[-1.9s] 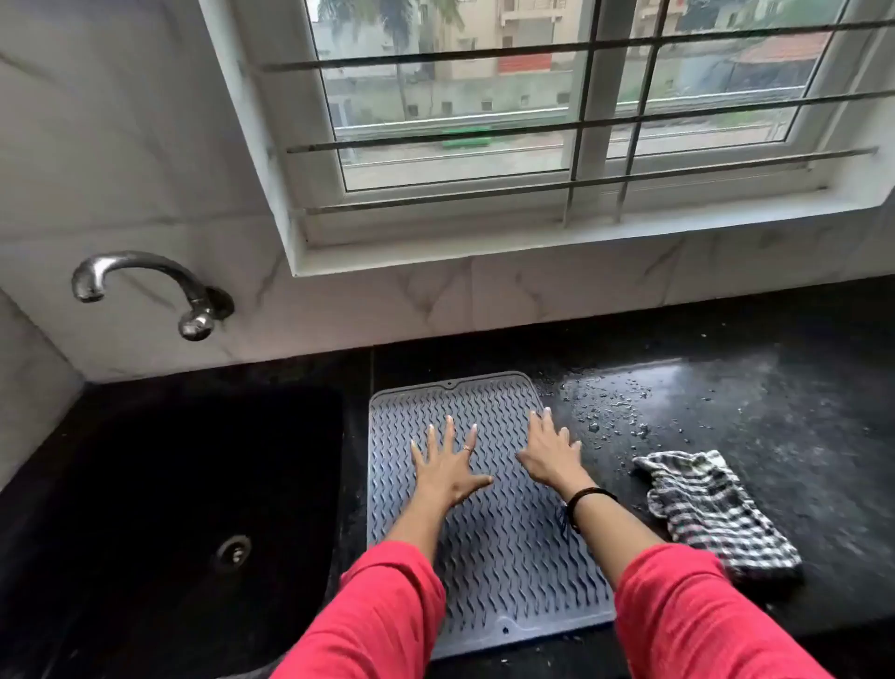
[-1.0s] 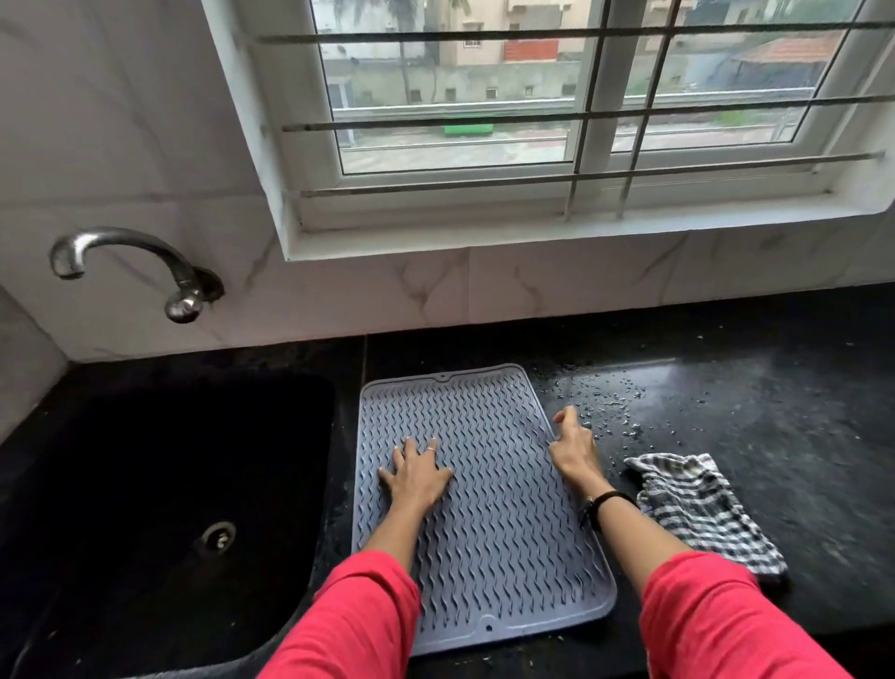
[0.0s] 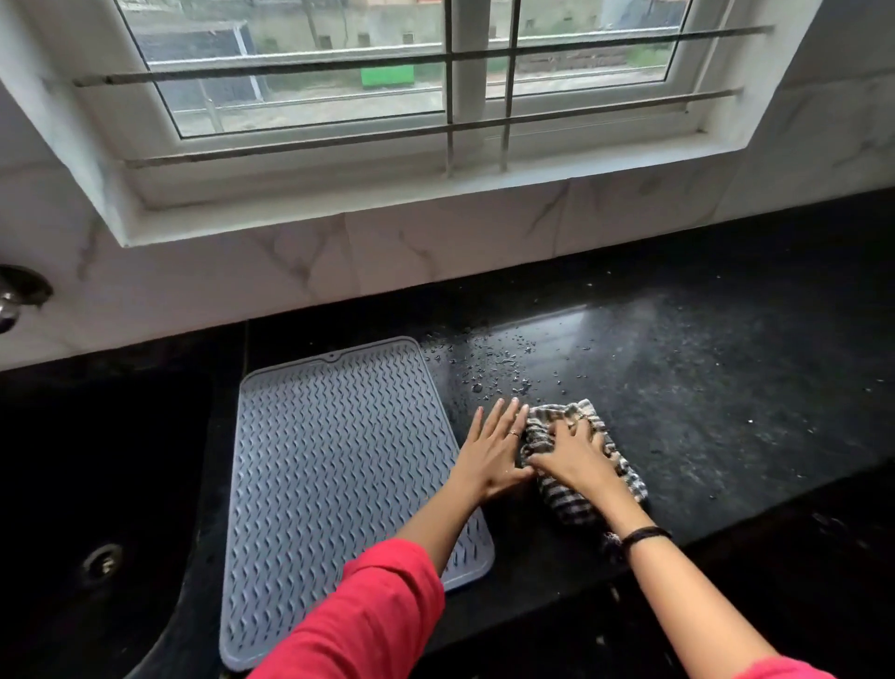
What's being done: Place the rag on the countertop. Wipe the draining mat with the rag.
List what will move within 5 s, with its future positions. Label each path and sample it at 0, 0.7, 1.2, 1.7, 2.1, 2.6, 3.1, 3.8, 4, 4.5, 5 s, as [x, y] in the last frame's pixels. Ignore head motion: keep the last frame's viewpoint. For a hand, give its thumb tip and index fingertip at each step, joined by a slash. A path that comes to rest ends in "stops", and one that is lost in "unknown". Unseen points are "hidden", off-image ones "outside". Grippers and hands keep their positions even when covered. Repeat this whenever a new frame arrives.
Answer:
black and white checkered rag: [582, 462] [514, 426] [367, 375] [267, 384] [264, 384] [260, 383] [279, 399] [335, 369] [305, 372] [325, 380] [342, 367]
left hand: [533, 462]/[522, 400] [450, 432]/[416, 391] [315, 428]/[266, 413] [312, 442]/[282, 439] [310, 441]/[275, 433] [310, 439]/[277, 436] [312, 437]/[282, 439] [354, 411]/[324, 418] [357, 425]/[325, 418] [360, 418]/[324, 420] [358, 413]/[324, 416]
right hand: [529, 458]/[551, 427] [506, 410]/[500, 406] [360, 360]/[356, 363] [262, 396]/[248, 381] [262, 386]/[250, 375] [269, 394]/[249, 384] [296, 401]/[273, 394] [346, 372]/[330, 361] [317, 379]/[297, 367] [332, 377]/[309, 369] [347, 366]/[333, 360]

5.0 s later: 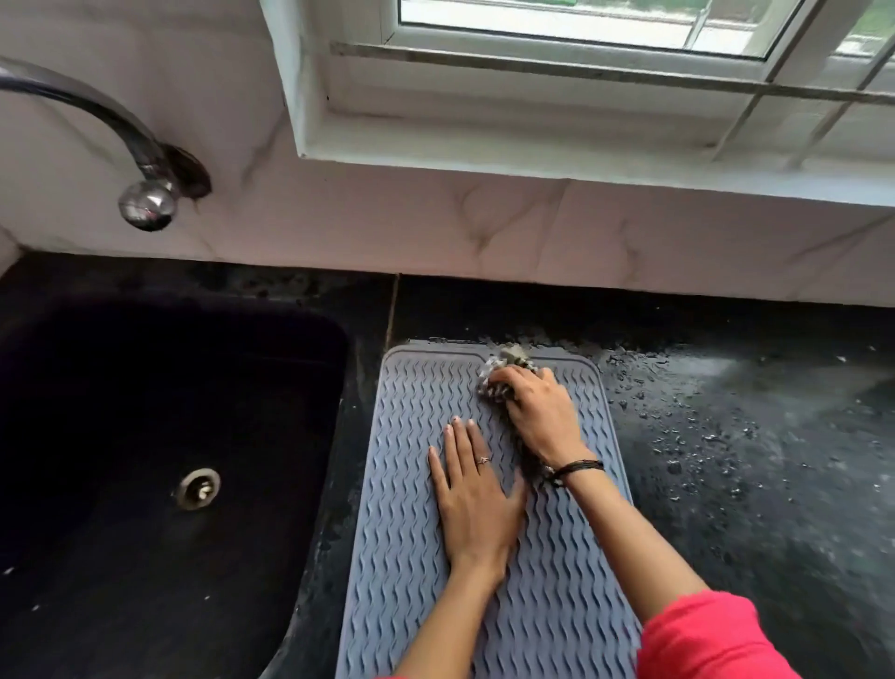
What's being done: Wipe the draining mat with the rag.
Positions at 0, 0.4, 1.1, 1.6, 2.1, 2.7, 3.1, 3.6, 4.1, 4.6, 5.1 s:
black and white checkered rag: [513, 392] [545, 383] [585, 408] [592, 419] [596, 442] [537, 415] [538, 452] [482, 459] [451, 453] [440, 434] [415, 422]
left hand: [521, 461]/[467, 437] [567, 470]/[532, 459] [573, 489]/[536, 451] [574, 490]/[540, 454] [514, 494]/[465, 437] [488, 492]/[447, 450] [491, 497]/[451, 459] [428, 491]/[384, 470] [426, 485]/[389, 471] [424, 482]/[390, 471] [424, 488]/[382, 462]
right hand: [515, 390]/[497, 373] [542, 387]/[526, 364] [589, 394]/[575, 371] [596, 412]/[584, 385] [604, 429]/[591, 403] [546, 408]/[545, 388] [530, 432]/[521, 410] [476, 444]/[465, 417] [445, 435]/[434, 408] [431, 413]/[435, 395] [406, 404]/[405, 386]

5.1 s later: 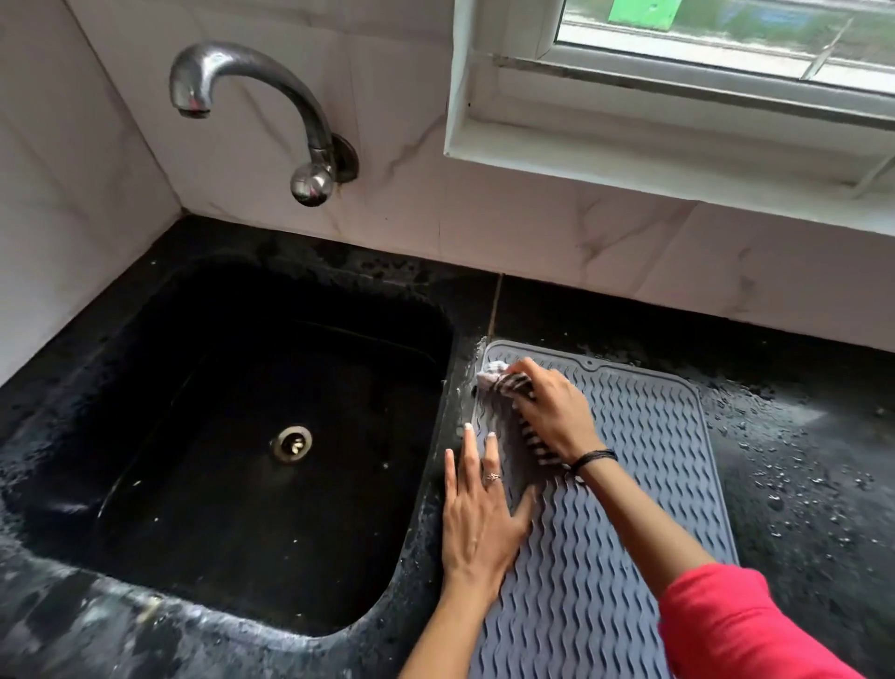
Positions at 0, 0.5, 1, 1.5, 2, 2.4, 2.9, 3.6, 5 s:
black and white checkered rag: [519, 409] [554, 433] [629, 471] [666, 489] [687, 505] [673, 539] [702, 551] [698, 532] [613, 530]
left hand: [529, 470]/[481, 442] [547, 482]/[487, 414] [542, 477]/[496, 424] [605, 540]/[558, 479] [608, 539]/[563, 484] [616, 541]/[567, 490] [691, 599]/[627, 530] [679, 601]/[626, 542] [549, 547]/[513, 494]
right hand: [512, 390]/[513, 373] [558, 416]/[533, 395] [637, 451]/[626, 419] [677, 466]/[661, 436] [697, 475]/[689, 451] [680, 536]/[655, 503] [707, 550]/[685, 514] [688, 520]/[683, 495] [625, 502]/[614, 472]

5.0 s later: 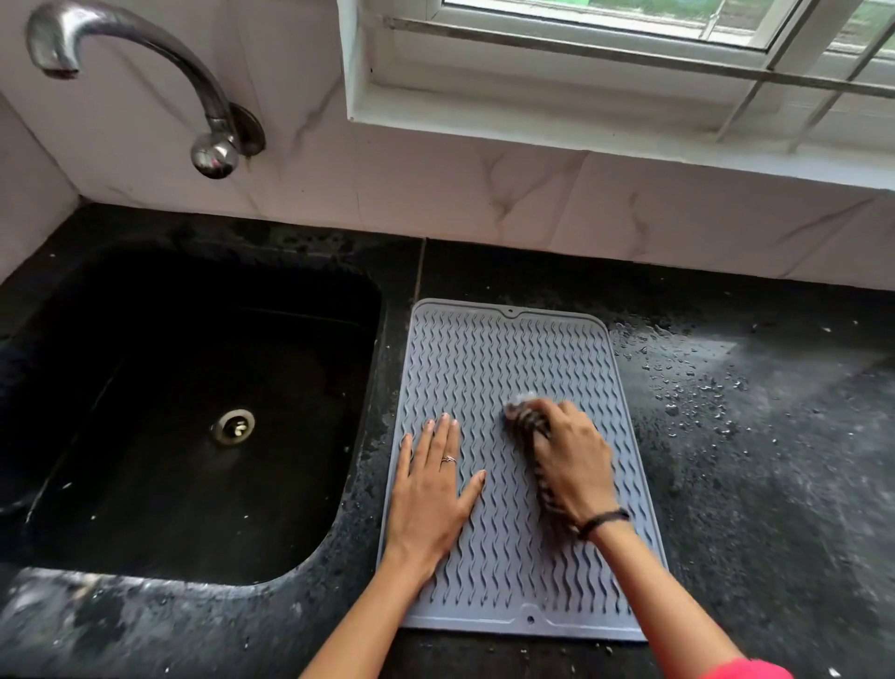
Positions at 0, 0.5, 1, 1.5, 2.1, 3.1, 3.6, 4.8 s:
black and white checkered rag: [534, 448] [528, 443] [486, 444] [473, 414] [470, 410] [604, 463] [634, 472] [570, 456]
left hand: [479, 472]/[447, 433] [479, 471]/[438, 435] [457, 479]/[395, 441] [462, 481]/[395, 443] [473, 488]/[398, 446] [543, 508]/[494, 460] [542, 497]/[498, 464] [514, 514]/[486, 454]
right hand: [542, 422]/[531, 398] [532, 414]/[519, 390] [492, 427]/[473, 407] [477, 396]/[460, 379] [474, 407]/[453, 386] [614, 435]/[603, 411] [638, 453]/[626, 430] [566, 462]/[550, 428]

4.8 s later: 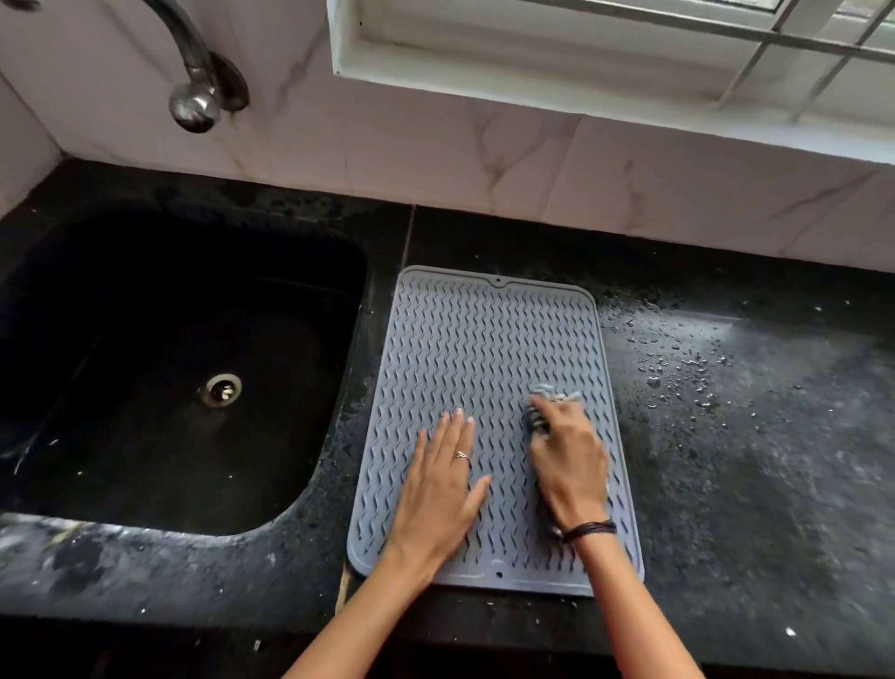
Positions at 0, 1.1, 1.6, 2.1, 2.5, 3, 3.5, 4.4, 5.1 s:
black and white checkered rag: [548, 423] [470, 430] [454, 425] [425, 410] [427, 422] [468, 431] [546, 449] [618, 513] [602, 492]
left hand: [489, 476]/[465, 419] [434, 465]/[392, 428] [425, 463]/[388, 437] [400, 503]/[359, 436] [399, 501]/[352, 428] [416, 515]/[345, 454] [441, 511]/[365, 453] [542, 522]/[489, 449] [572, 549]/[518, 470]
right hand: [543, 428]/[530, 395] [464, 468]/[440, 431] [453, 460]/[428, 425] [425, 427]/[398, 399] [431, 420]/[402, 400] [472, 425]/[438, 403] [556, 447]/[518, 432] [625, 518]/[582, 501] [602, 496]/[575, 467]

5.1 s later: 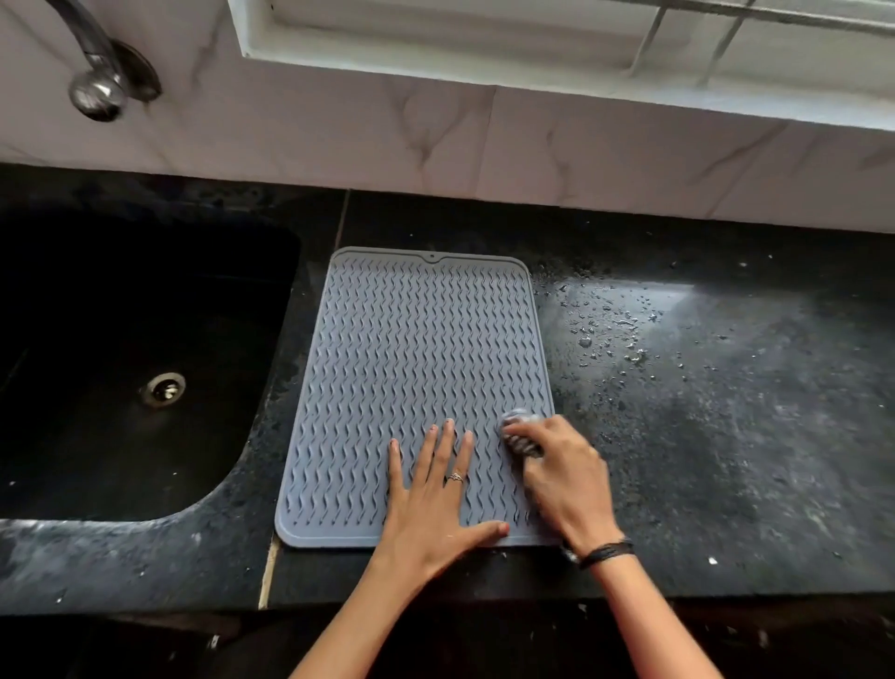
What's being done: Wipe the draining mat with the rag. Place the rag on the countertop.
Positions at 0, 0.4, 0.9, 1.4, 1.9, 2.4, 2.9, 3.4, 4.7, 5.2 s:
black and white checkered rag: [529, 445] [559, 497] [493, 527] [409, 513] [367, 513] [319, 509] [289, 492] [462, 505] [744, 466] [739, 473]
left hand: [502, 503]/[455, 436] [428, 520]/[369, 422] [410, 523]/[349, 426] [389, 521]/[324, 465] [369, 521]/[300, 464] [341, 536]/[276, 431] [334, 529]/[241, 433] [328, 524]/[286, 433] [616, 497]/[590, 394] [531, 433]/[486, 366]
right hand: [529, 449]/[503, 424] [572, 484]/[540, 479] [502, 515]/[463, 527] [434, 525]/[403, 521] [391, 532]/[365, 522] [331, 533]/[321, 520] [300, 512]/[282, 503] [467, 497]/[440, 467] [643, 443]/[690, 421] [497, 406]/[532, 346]

